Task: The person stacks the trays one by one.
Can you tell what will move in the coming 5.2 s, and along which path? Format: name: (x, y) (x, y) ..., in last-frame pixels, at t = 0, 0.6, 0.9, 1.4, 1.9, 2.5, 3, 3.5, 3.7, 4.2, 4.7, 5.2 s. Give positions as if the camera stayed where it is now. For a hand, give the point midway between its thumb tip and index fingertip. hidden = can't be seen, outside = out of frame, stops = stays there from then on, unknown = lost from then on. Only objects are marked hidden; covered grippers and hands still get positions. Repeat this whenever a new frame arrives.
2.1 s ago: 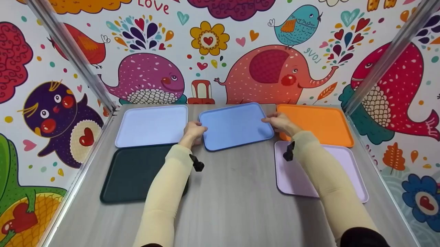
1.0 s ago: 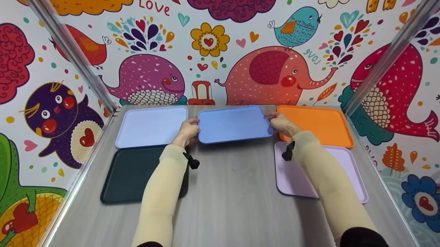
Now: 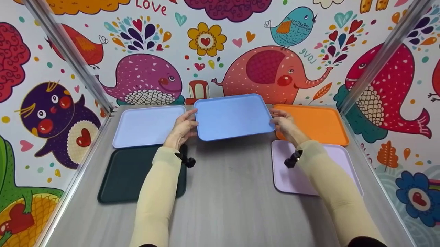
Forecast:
blue tray: (233, 117) (233, 112) (233, 113) (236, 113) (236, 115) (228, 122) (226, 122) (230, 123) (230, 125) (229, 131) stops
left hand: (198, 120) (198, 120) (199, 121) (201, 122) (193, 114) (198, 113) (201, 114) (204, 121) (205, 125) (206, 133) stops
right hand: (269, 118) (257, 127) (246, 130) (247, 130) (253, 130) (255, 127) (255, 122) (255, 122) (254, 126) (252, 130) stops

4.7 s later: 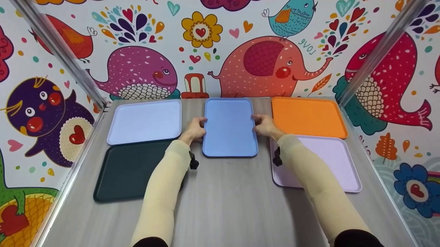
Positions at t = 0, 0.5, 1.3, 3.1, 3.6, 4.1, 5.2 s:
dark green tray: (137, 169) (137, 169) (137, 169) (143, 170) (143, 169) (145, 165) (157, 143)
left hand: (205, 129) (204, 128) (177, 131) (109, 166) (108, 163) (109, 159) (118, 137)
right hand: (252, 126) (252, 125) (226, 130) (181, 160) (181, 163) (183, 160) (197, 136)

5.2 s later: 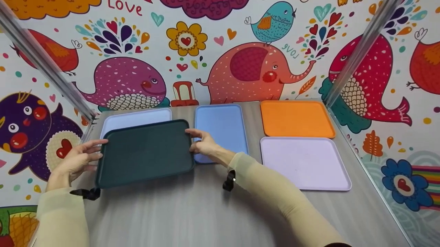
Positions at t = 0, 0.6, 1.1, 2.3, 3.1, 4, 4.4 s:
dark green tray: (146, 153) (157, 141) (160, 134) (168, 120) (172, 119) (171, 129) (175, 130)
left hand: (107, 149) (116, 139) (115, 134) (129, 133) (131, 130) (140, 126) (151, 126)
right hand: (187, 144) (198, 132) (201, 122) (189, 128) (192, 127) (200, 125) (204, 123)

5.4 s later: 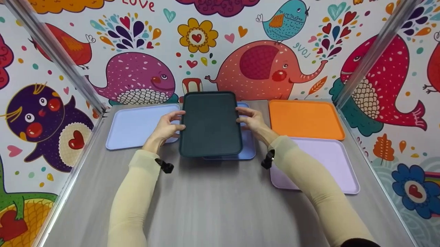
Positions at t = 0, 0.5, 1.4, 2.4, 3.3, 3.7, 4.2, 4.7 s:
dark green tray: (210, 123) (218, 127) (227, 130) stops
left hand: (185, 122) (194, 126) (202, 129) (203, 129) (224, 125) (233, 128) (246, 131) (263, 141)
right hand: (236, 117) (243, 121) (251, 126) (251, 129) (270, 129) (281, 130) (297, 133) (318, 141)

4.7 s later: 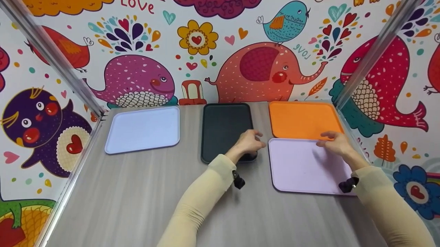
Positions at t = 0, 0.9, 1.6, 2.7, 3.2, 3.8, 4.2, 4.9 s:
lilac pink tray: (313, 166) (314, 166) (316, 166) (306, 151) (299, 146) (290, 138) (279, 127) (275, 117)
left hand: (264, 144) (275, 154) (274, 155) (265, 142) (258, 138) (248, 131) (240, 127) (239, 125)
right hand: (320, 143) (338, 152) (344, 155) (339, 148) (332, 140) (324, 130) (319, 130) (294, 132)

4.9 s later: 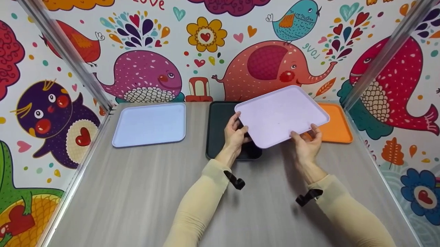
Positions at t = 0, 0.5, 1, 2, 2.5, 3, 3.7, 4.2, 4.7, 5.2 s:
lilac pink tray: (281, 116) (279, 115) (280, 116) (261, 130) (260, 131) (249, 127) (236, 128) stops
left hand: (244, 123) (243, 123) (239, 118) (236, 119) (234, 125) (223, 125) (211, 128) stops
right hand: (300, 132) (294, 133) (299, 131) (289, 131) (287, 130) (275, 126) (259, 127) stops

